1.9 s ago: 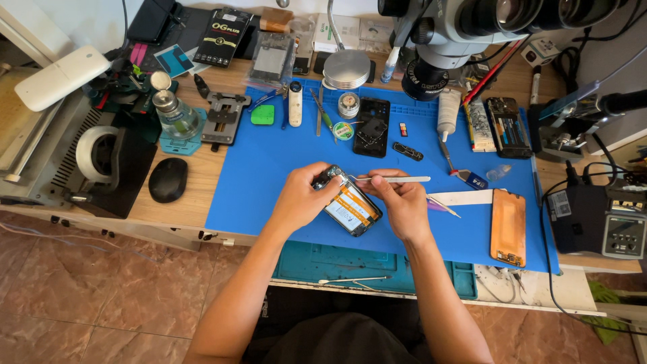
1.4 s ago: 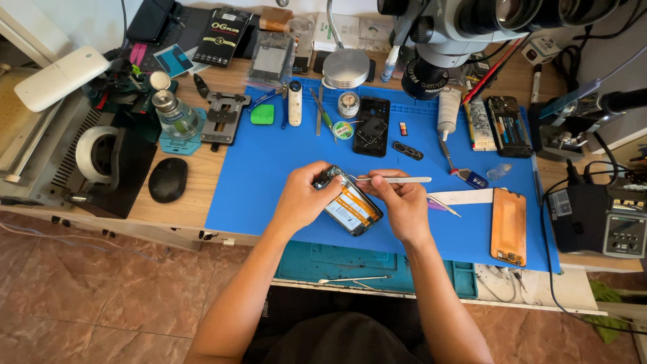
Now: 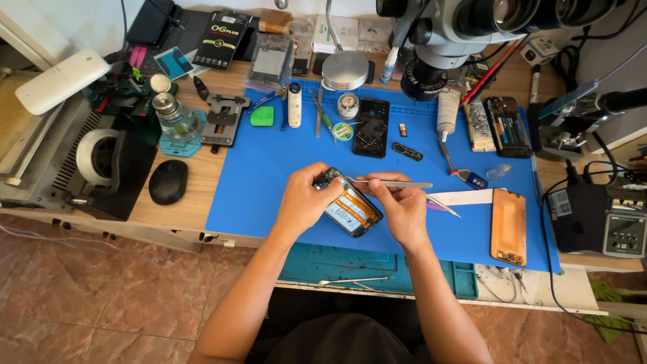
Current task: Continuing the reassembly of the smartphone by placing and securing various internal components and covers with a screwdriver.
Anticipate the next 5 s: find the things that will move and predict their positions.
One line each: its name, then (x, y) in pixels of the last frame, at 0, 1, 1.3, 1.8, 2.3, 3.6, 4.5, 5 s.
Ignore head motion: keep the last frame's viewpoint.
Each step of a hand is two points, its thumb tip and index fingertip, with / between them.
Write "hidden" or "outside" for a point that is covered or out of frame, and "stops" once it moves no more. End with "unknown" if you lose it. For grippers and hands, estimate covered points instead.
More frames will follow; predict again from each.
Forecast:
opened smartphone with exposed battery: (348, 202) (342, 202) (341, 202) (339, 204) (339, 202) (341, 201) (333, 182) (326, 182)
metal tweezers: (395, 184) (385, 187) (371, 187) (371, 189) (365, 190) (369, 188) (374, 177) (393, 178)
left hand: (344, 183)/(339, 185) (339, 183)/(336, 182) (340, 185)/(337, 183) (337, 189)/(336, 186) (338, 186)/(336, 183) (340, 188)/(336, 182) (344, 170)/(346, 159) (337, 171)/(340, 161)
right hand: (369, 180)/(366, 177) (363, 185)/(362, 179) (347, 190)/(348, 184) (348, 191)/(347, 188) (347, 190)/(345, 185) (349, 189)/(345, 186) (350, 182)/(349, 184) (380, 172)/(374, 165)

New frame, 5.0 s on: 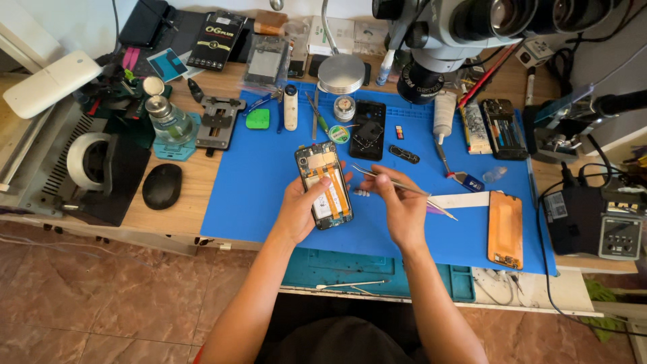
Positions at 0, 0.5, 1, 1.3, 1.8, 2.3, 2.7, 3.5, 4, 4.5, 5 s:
opened smartphone with exposed battery: (323, 186) (323, 181) (323, 179) (323, 179) (319, 178) (318, 179) (317, 179) (313, 177) (315, 179) (318, 181) (321, 183)
metal tweezers: (391, 181) (378, 184) (370, 185) (368, 185) (361, 193) (366, 208) (368, 217) (376, 224) (437, 186) stops
left hand: (334, 174)/(338, 165) (335, 168)/(336, 163) (336, 166)/(336, 163) (334, 165)/(334, 162) (330, 165)/(331, 158) (325, 171)/(328, 157) (323, 171)/(327, 157) (318, 168)/(320, 155) (316, 167)/(320, 157) (319, 174)/(322, 159) (324, 177)/(327, 160)
right hand: (379, 175)/(372, 168) (356, 178)/(353, 166) (357, 179)/(351, 168) (356, 179)/(351, 168) (348, 186)/(344, 175) (353, 198)/(348, 188) (356, 208)/(351, 198) (363, 217)/(360, 208) (441, 190)/(446, 178) (371, 211)/(373, 211) (351, 215)/(352, 204)

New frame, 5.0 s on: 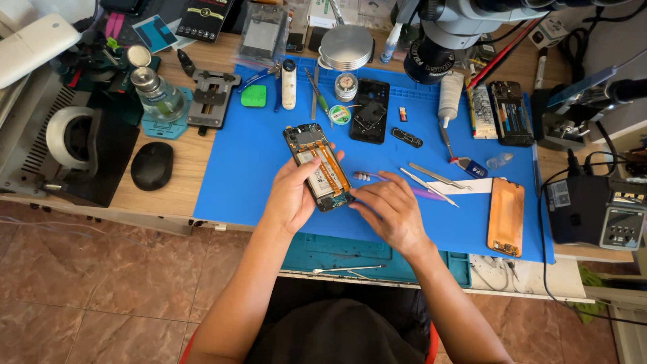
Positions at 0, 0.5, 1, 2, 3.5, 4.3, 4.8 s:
left hand: (322, 161)/(326, 144) (324, 162)/(326, 144) (322, 162)/(326, 145) (339, 178)/(335, 143) (338, 179)/(326, 147) (341, 181)/(332, 152) (342, 184)/(334, 154)

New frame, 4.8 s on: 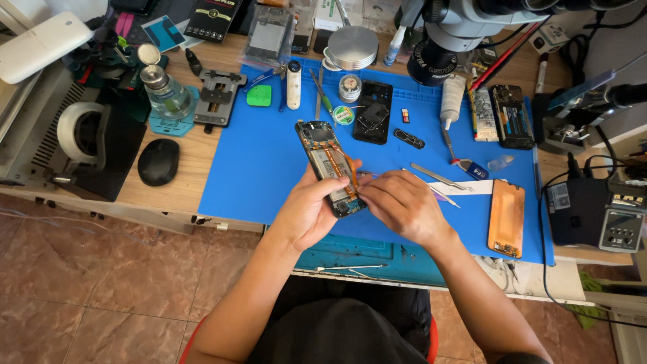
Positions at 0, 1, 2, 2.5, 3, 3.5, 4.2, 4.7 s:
opened smartphone with exposed battery: (331, 169) (361, 156) (353, 162) (353, 160) (355, 161) (355, 163) (357, 197) (357, 204)
left hand: (347, 180)/(340, 151) (288, 155)/(328, 156) (358, 166)/(361, 138) (356, 168)/(355, 132) (357, 169)/(349, 125) (360, 173)/(357, 129) (355, 187)/(362, 172) (359, 193)/(366, 182)
right hand: (360, 195)/(361, 191) (385, 158)/(385, 149) (362, 186)/(352, 163) (361, 187)/(352, 161) (361, 188)/(353, 160) (362, 193)/(353, 164) (358, 176)/(358, 168) (363, 177)/(363, 177)

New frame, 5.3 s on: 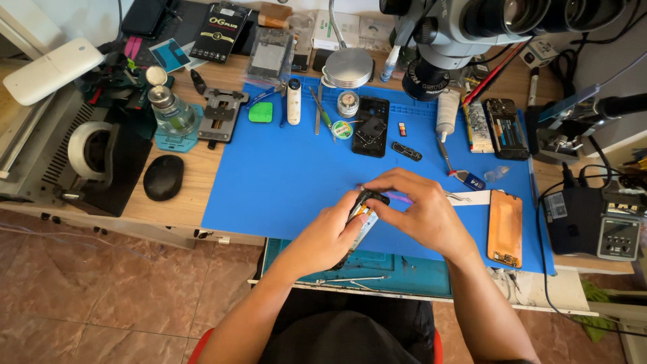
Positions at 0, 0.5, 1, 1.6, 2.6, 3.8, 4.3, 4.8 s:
opened smartphone with exposed battery: (356, 229) (351, 229) (344, 231) (319, 226) (311, 204) (318, 204) stops
purple toothbrush: (400, 196) (400, 196) (400, 196) (400, 196) (432, 189) (457, 191) stops
left hand: (362, 220)/(369, 206) (362, 222)/(369, 202) (361, 216)/(364, 198) (339, 208)/(348, 193) (327, 192)/(334, 192) (334, 196)/(336, 190) stops
right hand: (369, 203)/(364, 188) (368, 204)/(354, 182) (362, 204)/(349, 186) (357, 200)/(343, 195) (426, 196)/(430, 191) (394, 198)/(397, 202) (345, 224)/(354, 181) (373, 179)/(376, 168)

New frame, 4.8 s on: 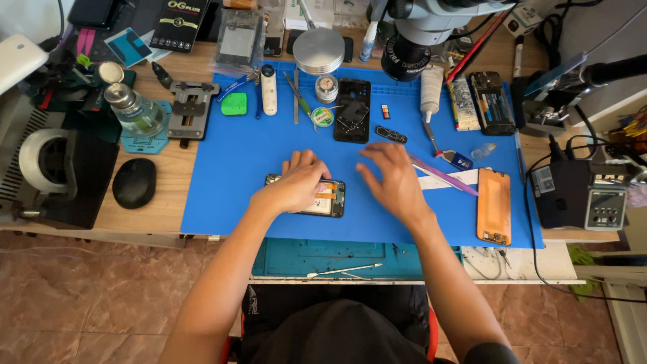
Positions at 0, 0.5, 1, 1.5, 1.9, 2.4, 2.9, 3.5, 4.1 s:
small dark motherboard cover: (355, 110) (353, 112) (352, 112) (358, 144) (339, 147) (337, 144) (323, 132) (310, 142) (312, 145)
left hand: (322, 189)/(323, 181) (283, 153)/(287, 136) (239, 151)/(241, 138) (284, 154)/(288, 142) (326, 153)/(333, 150) (320, 143)/(321, 136) (307, 136)/(306, 129) (295, 142)/(297, 130) (294, 141)/(292, 138)
right hand: (356, 167)/(359, 155) (352, 131)/(359, 100) (351, 129)/(360, 103) (361, 165)/(363, 142) (342, 155)/(344, 142) (359, 139)/(350, 128) (374, 129)/(370, 119) (367, 144)/(367, 137) (369, 147)/(371, 142)

